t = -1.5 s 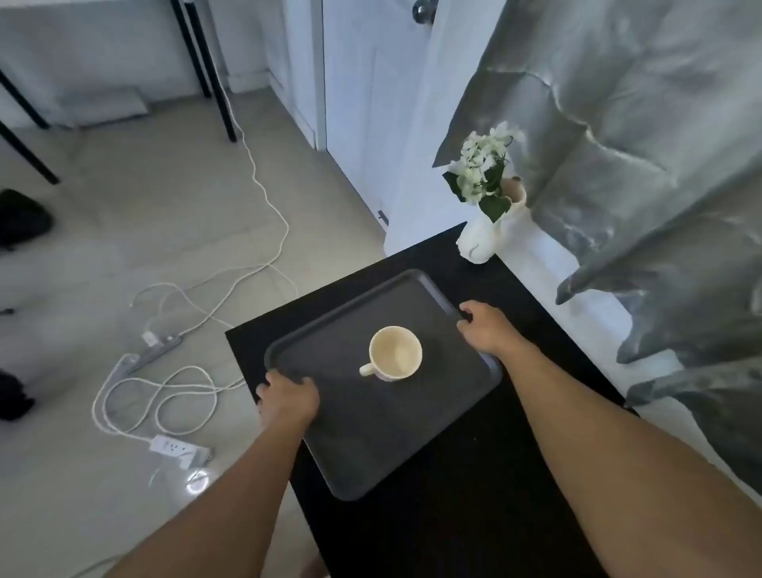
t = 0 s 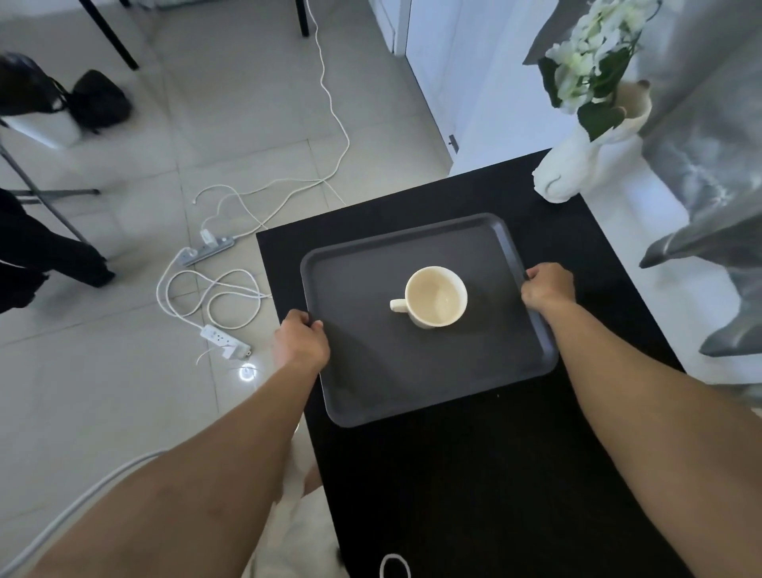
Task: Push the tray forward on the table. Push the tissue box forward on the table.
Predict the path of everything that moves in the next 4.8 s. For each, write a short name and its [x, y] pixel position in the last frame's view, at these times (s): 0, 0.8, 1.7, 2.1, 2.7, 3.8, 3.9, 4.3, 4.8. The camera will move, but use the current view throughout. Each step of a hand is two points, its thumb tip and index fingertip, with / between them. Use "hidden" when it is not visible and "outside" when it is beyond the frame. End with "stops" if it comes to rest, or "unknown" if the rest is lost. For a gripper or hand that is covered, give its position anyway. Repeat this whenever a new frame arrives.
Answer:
dark gray tray: [426, 319] [496, 328] [549, 333] [559, 323] [560, 321] [555, 308] stops
cream mug: [435, 298] [522, 317] [578, 334] [586, 324] [585, 322] [586, 309] stops
left hand: [315, 321]/[308, 321] [405, 258]/[398, 250] [518, 229]/[519, 223] [532, 223]/[533, 219] [530, 218]/[534, 216] [744, 421]/[718, 423] outside/[742, 481] outside outside
right hand: [530, 289]/[530, 277] [627, 387]/[618, 383] [625, 449]/[613, 451] [632, 435]/[618, 436] [627, 433]/[615, 433] outside outside outside outside

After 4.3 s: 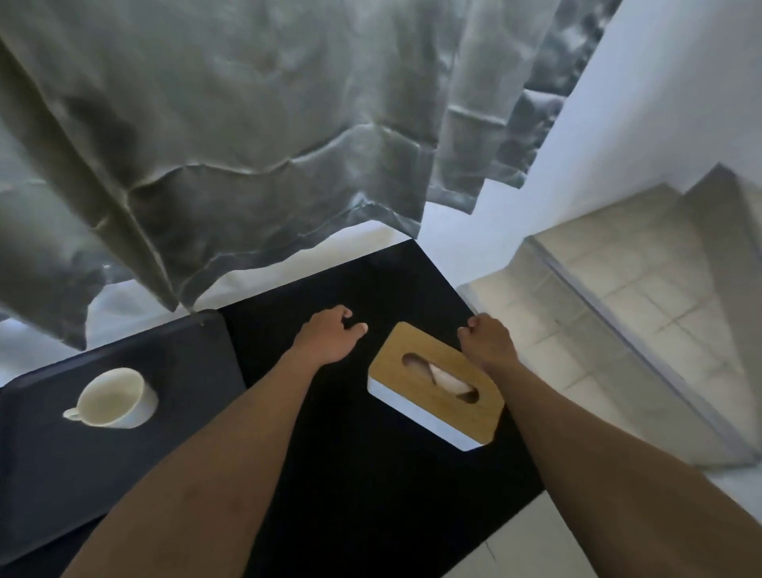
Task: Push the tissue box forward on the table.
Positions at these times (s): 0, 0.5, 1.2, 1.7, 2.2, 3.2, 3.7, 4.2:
white tissue box with wooden lid: [436, 385] [440, 385] [437, 388] [397, 356] [340, 323] [310, 285] stops
left hand: [367, 325]/[352, 314] [423, 357]/[397, 335] [412, 369]/[392, 350] [367, 354]/[334, 337] [306, 325]/[276, 319] [274, 285]/[260, 294] [272, 279]/[259, 294] [258, 285]/[258, 302]
right hand: [462, 327]/[467, 327] [484, 386]/[508, 387] [471, 398]/[485, 396] [434, 352]/[445, 343] [366, 310]/[377, 298] [334, 265]/[337, 267] [331, 261]/[335, 267] [336, 254]/[340, 270]

